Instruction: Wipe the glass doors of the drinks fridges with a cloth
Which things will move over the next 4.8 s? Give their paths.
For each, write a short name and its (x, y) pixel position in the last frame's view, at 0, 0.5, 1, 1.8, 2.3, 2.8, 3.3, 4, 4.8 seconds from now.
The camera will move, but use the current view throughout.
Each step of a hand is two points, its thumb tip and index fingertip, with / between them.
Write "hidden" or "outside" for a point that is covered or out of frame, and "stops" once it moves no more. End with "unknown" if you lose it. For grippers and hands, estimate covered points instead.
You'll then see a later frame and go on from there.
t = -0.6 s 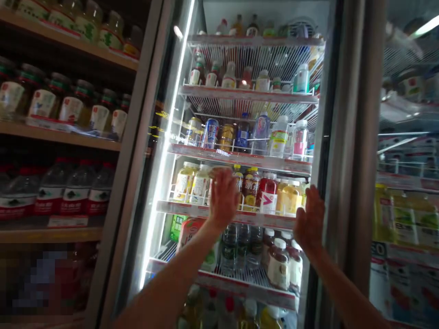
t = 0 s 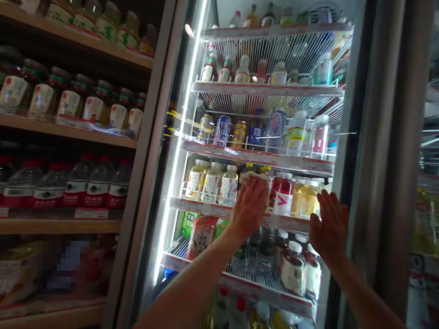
small beige cloth: (252, 179) (247, 175) (202, 163) (264, 154) (207, 119) (185, 104) (258, 104) (224, 99) (268, 101)
left hand: (264, 204)/(269, 189) (260, 199)/(261, 181) (220, 178)/(217, 162) (271, 181)/(278, 167) (226, 134)/(223, 121) (206, 111)/(202, 100) (265, 125)/(270, 110) (237, 116)/(236, 102) (285, 115)/(286, 100)
right hand: (312, 215)/(319, 195) (310, 215)/(316, 195) (307, 214)/(314, 194) (304, 185)/(315, 164) (306, 174)/(314, 153) (306, 174)/(316, 153) (312, 153)/(319, 134) (310, 155)/(319, 134) (375, 158)/(400, 128)

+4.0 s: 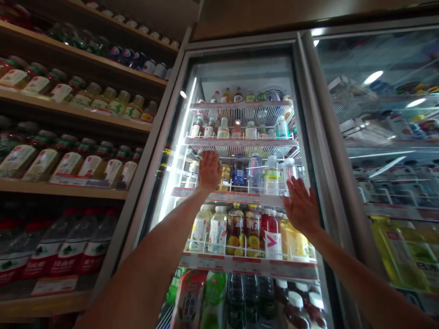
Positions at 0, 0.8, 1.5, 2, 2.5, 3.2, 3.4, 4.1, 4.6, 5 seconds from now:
small beige cloth: (209, 154) (243, 155) (280, 169) (276, 198) (270, 227) (272, 294) (237, 238) (220, 258) (161, 250) (171, 238)
left hand: (220, 166)/(219, 155) (258, 165)/(257, 153) (295, 192)/(295, 179) (288, 226)/(292, 211) (276, 260)/(283, 243) (264, 320)/(280, 307) (246, 283)/(257, 266) (220, 293)/(232, 278) (181, 272)/(182, 253) (187, 257)/(184, 237)
right hand: (284, 196)/(287, 179) (328, 201)/(334, 178) (348, 218)/(351, 194) (317, 233)/(316, 209) (304, 246)/(303, 224) (292, 269)/(288, 246) (284, 270)/(281, 248) (251, 283)/(245, 260) (245, 287)/(238, 264) (251, 267)/(248, 244)

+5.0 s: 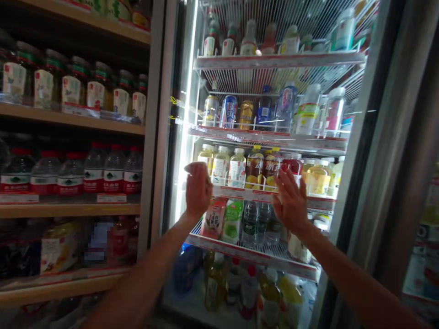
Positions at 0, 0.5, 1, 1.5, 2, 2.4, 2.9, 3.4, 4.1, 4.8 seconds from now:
small beige cloth: (195, 168) (250, 159) (269, 156) (212, 131) (175, 130) (275, 137) (261, 115) (188, 96) (185, 93) (263, 74)
left hand: (211, 185)/(207, 168) (251, 181)/(259, 165) (270, 177)/(278, 161) (229, 146)/(225, 128) (195, 131)/(185, 118) (276, 161)/(285, 144) (267, 136)/(272, 118) (204, 94)/(196, 81) (201, 88)/(192, 78) (280, 86)/(277, 67)
right hand: (273, 195)/(274, 175) (288, 191)/(292, 171) (290, 191)/(295, 173) (295, 180)/(302, 160) (305, 166)/(316, 146) (307, 167)/(317, 146) (303, 159)/(311, 137) (308, 141)/(314, 119) (313, 140)/(321, 117) (381, 130)/(407, 98)

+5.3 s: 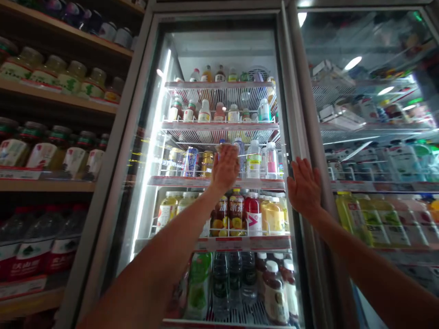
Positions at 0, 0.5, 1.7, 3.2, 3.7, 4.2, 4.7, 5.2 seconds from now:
small beige cloth: (228, 149) (268, 180) (265, 235) (166, 289) (206, 322) (129, 288) (148, 294) (296, 299)
left hand: (238, 163)/(239, 149) (274, 198)/(279, 184) (273, 263)/(279, 245) (176, 313)/(180, 289) outside (156, 298)/(146, 278) (133, 325)/(123, 297) (178, 322)/(164, 296)
right hand: (289, 178)/(292, 161) (294, 181)/(295, 162) (275, 225)/(273, 205) (279, 234)/(278, 213) (279, 234)/(278, 214) (258, 255)/(255, 233) outside/(142, 311) (284, 323)/(290, 301)

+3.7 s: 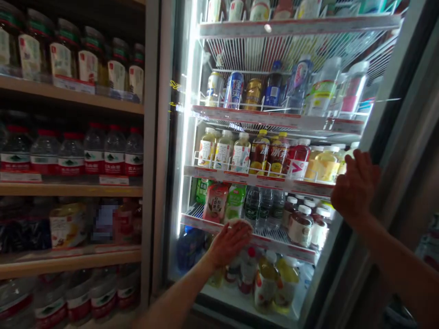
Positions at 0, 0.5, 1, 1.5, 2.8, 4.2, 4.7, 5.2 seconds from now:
small beige cloth: (241, 227) (185, 193) (197, 201) (335, 230) (314, 185) (348, 178) (319, 169) (342, 162)
left hand: (241, 244)/(251, 237) (204, 204)/(196, 189) (189, 216)/(179, 198) (221, 222)/(211, 203) (220, 223)/(214, 205) (215, 200)/(207, 181) (220, 195)/(214, 175) (242, 186)/(233, 161)
right hand: (339, 176)/(343, 156) (310, 190)/(316, 167) (201, 221)/(194, 209) (314, 242)/(329, 230) (293, 205)/(298, 187) (323, 194)/(337, 176) (304, 187)/(309, 168) (323, 182)/(333, 160)

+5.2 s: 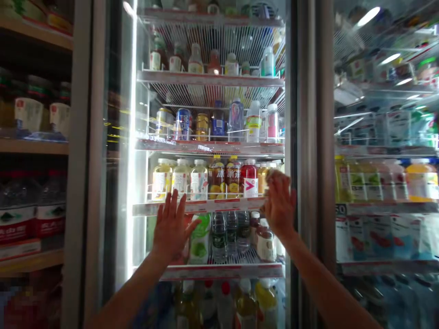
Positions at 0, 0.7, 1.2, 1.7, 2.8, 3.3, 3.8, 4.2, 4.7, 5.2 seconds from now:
small beige cloth: (274, 180) (284, 148) (284, 145) (269, 132) (271, 107) (215, 92) (126, 150) (133, 170) (170, 186) (216, 190)
left hand: (199, 219)/(185, 194) (182, 203)/(169, 181) (184, 203)/(172, 180) (158, 199)/(142, 182) (142, 170)/(128, 151) (135, 166)/(125, 149) (105, 184)/(94, 162) (102, 227)/(93, 200) (121, 255)/(116, 224) (171, 256)/(166, 222)
right hand: (267, 199)/(267, 180) (272, 164)/(278, 145) (271, 161)/(280, 141) (257, 149)/(261, 132) (261, 122)/(266, 102) (212, 114)/(209, 94) (135, 171)/(112, 159) (140, 191)/(122, 178) (177, 209)/(160, 195) (217, 215)/(207, 197)

